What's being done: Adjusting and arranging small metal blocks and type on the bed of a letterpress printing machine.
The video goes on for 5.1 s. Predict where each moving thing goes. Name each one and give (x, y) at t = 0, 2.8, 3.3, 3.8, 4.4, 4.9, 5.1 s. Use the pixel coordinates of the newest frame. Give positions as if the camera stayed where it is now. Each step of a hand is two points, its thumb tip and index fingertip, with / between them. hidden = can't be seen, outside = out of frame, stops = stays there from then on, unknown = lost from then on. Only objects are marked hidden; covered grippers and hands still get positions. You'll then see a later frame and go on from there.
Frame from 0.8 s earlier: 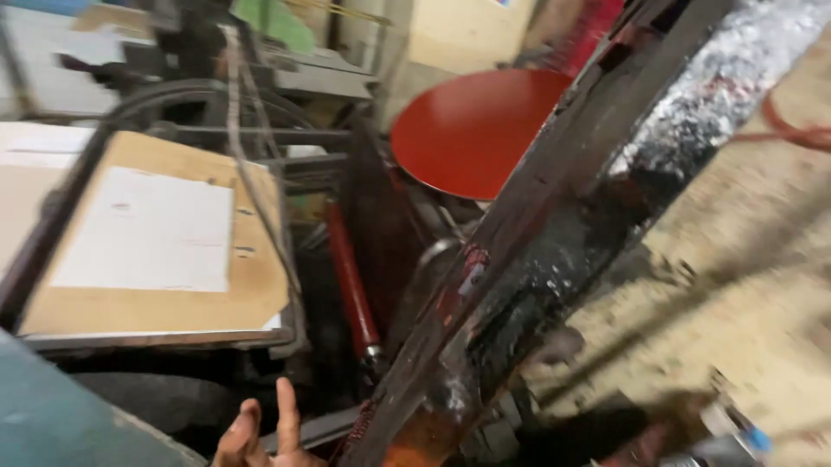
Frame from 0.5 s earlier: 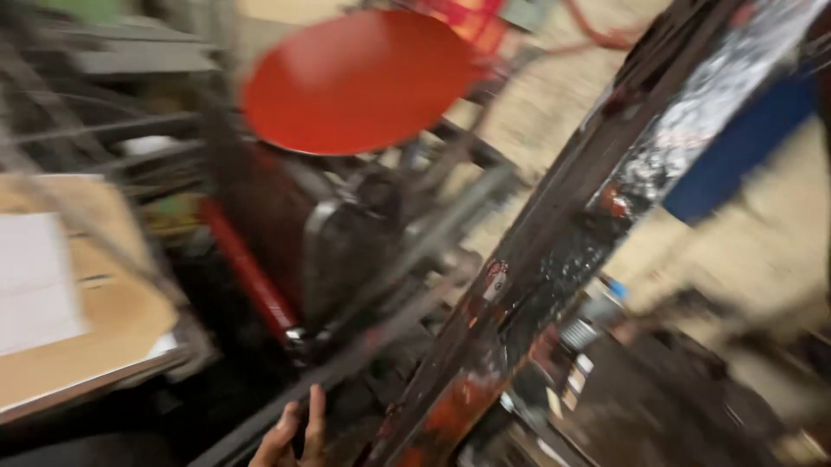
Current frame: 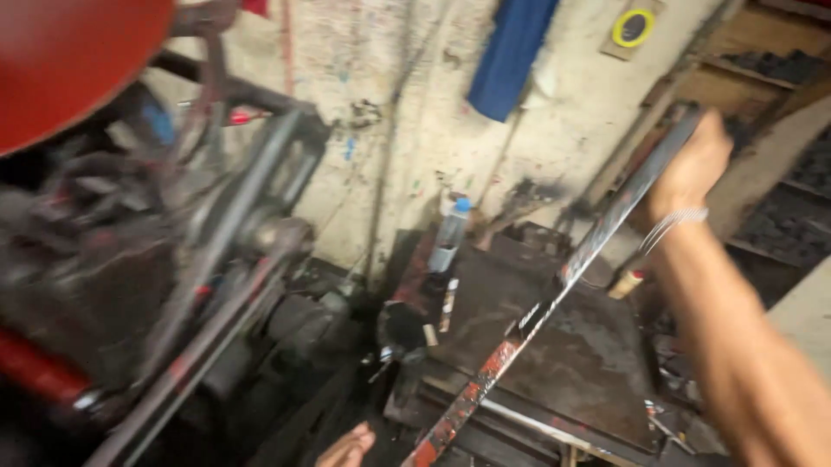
metal printing chase with locked type and spacers: (552, 296) (670, 347) (599, 341) (569, 363) (573, 355) (556, 355) (548, 359)
left hand: (354, 446)/(356, 438) (541, 258)/(537, 250) (500, 284)/(494, 284) (488, 300)/(482, 299) (484, 305)/(480, 298) (475, 300)/(470, 293) (471, 300)/(466, 294)

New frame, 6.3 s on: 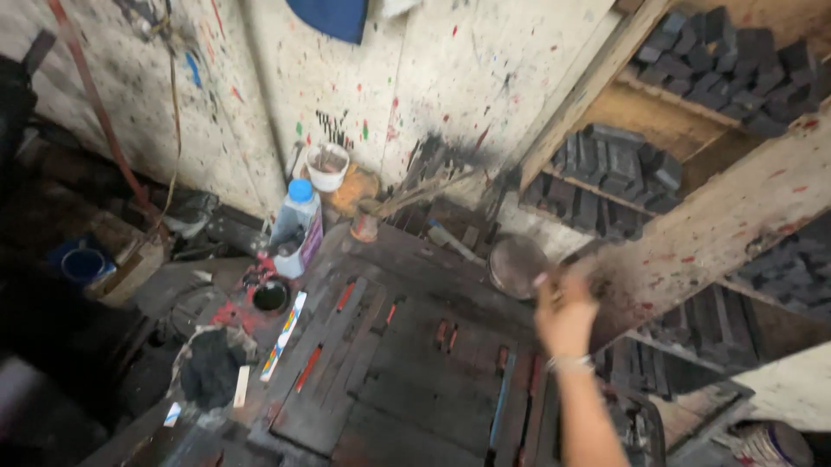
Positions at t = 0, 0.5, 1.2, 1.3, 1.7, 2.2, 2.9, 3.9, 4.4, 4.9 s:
left hand: (260, 433)/(254, 411) outside outside/(250, 429) outside/(269, 414) outside/(318, 421) (306, 453)/(320, 422) (304, 452)/(312, 429) outside/(313, 436) outside outside
right hand: (539, 278)/(550, 277) (584, 168)/(594, 169) (580, 301)/(591, 313) (575, 365)/(585, 378) (541, 423)/(557, 428) outside outside outside outside outside

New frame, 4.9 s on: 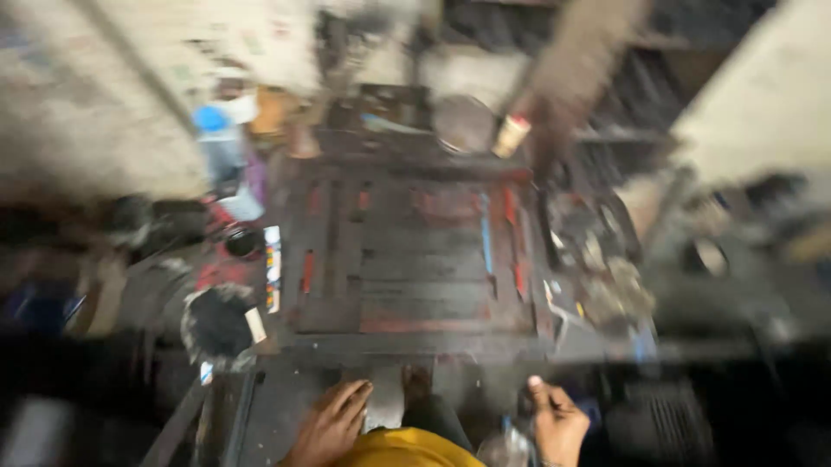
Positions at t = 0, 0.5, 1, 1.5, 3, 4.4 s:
long dark cleaning brush: (399, 66) (399, 66) (399, 66) (395, 60) (161, 231) (147, 218)
left hand: (363, 411)/(366, 386) (323, 446)/(307, 422) (273, 432)/(261, 415) (270, 438)/(257, 419) (237, 261)/(211, 232) (231, 265)/(187, 220)
right hand: (532, 384)/(532, 387) (434, 261)/(446, 275) (410, 207)/(416, 197) (406, 86)/(414, 77) (270, 265)/(266, 241) (248, 267)/(249, 244)

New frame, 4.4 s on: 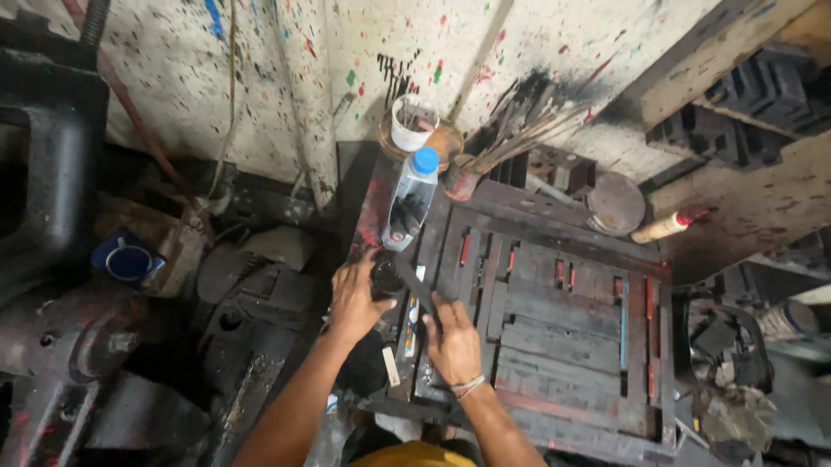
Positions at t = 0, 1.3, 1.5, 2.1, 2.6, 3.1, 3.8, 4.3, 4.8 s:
long dark cleaning brush: (413, 283) (534, 265) (534, 292) (637, 328) (602, 304) (599, 288) (593, 353) (538, 375) (380, 348)
left hand: (393, 304)/(370, 250) (366, 368)/(340, 339) (372, 363)/(346, 334) (407, 364)/(389, 333) (427, 383)/(405, 354) (414, 387)/(392, 357) (458, 394)/(449, 372) (504, 397)/(503, 393) (370, 375)/(350, 374)
right hand: (427, 320)/(433, 297) (535, 293)/(537, 265) (539, 316)/(538, 289) (623, 369)/(635, 347) (593, 328)/(602, 307) (581, 322)/(592, 299) (574, 389)/(584, 367) (547, 422)/(551, 406) (755, 390)/(781, 402)

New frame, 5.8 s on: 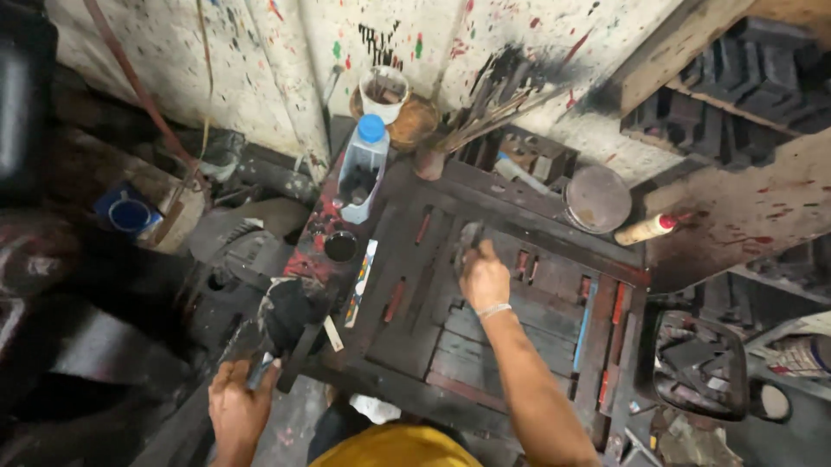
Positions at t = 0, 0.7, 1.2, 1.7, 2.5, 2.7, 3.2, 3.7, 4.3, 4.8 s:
crumpled gray wiping rag: (470, 246) (448, 291) (537, 280) (534, 285) (703, 383) (708, 386) (738, 405) stops
left hand: (276, 367)/(251, 366) (276, 371)/(259, 365) (295, 361)/(283, 347) (301, 373)/(288, 359) (343, 371)/(333, 349) (358, 374)/(346, 351) (465, 438)/(476, 415) outside outside outside
right hand: (467, 259)/(469, 255) (454, 298)/(451, 289) (541, 281)/(543, 274) (538, 292)/(538, 289) (731, 390)/(742, 390) (730, 415)/(747, 413) outside outside outside outside

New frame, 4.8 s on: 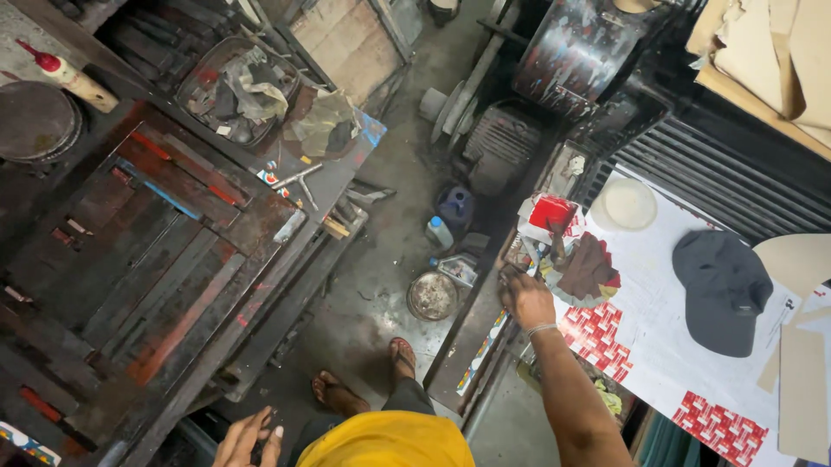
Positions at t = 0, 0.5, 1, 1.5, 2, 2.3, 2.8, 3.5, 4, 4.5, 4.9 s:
small metal type block: (508, 272) (508, 289) (378, 362) (271, 387) (227, 396) (228, 387) (226, 391) (232, 357) (239, 346) stops
left hand: (274, 429)/(266, 412) (313, 418)/(305, 391) (366, 386)/(365, 334) (260, 397)/(264, 356) (225, 408)/(209, 357) (242, 402)/(215, 348) (240, 408)/(217, 354) (248, 372)/(211, 359) (253, 363)/(221, 354) (257, 363)/(226, 356) (255, 370)/(223, 362)
right hand: (507, 294)/(510, 281) (506, 302)/(515, 289) (381, 388)/(384, 379) (282, 416)/(272, 395) (244, 416)/(210, 391) (241, 409)/(211, 385) (242, 411)/(211, 391) (262, 357)/(237, 343) (266, 345)/(240, 326) (271, 339)/(248, 318) (274, 338)/(248, 316)

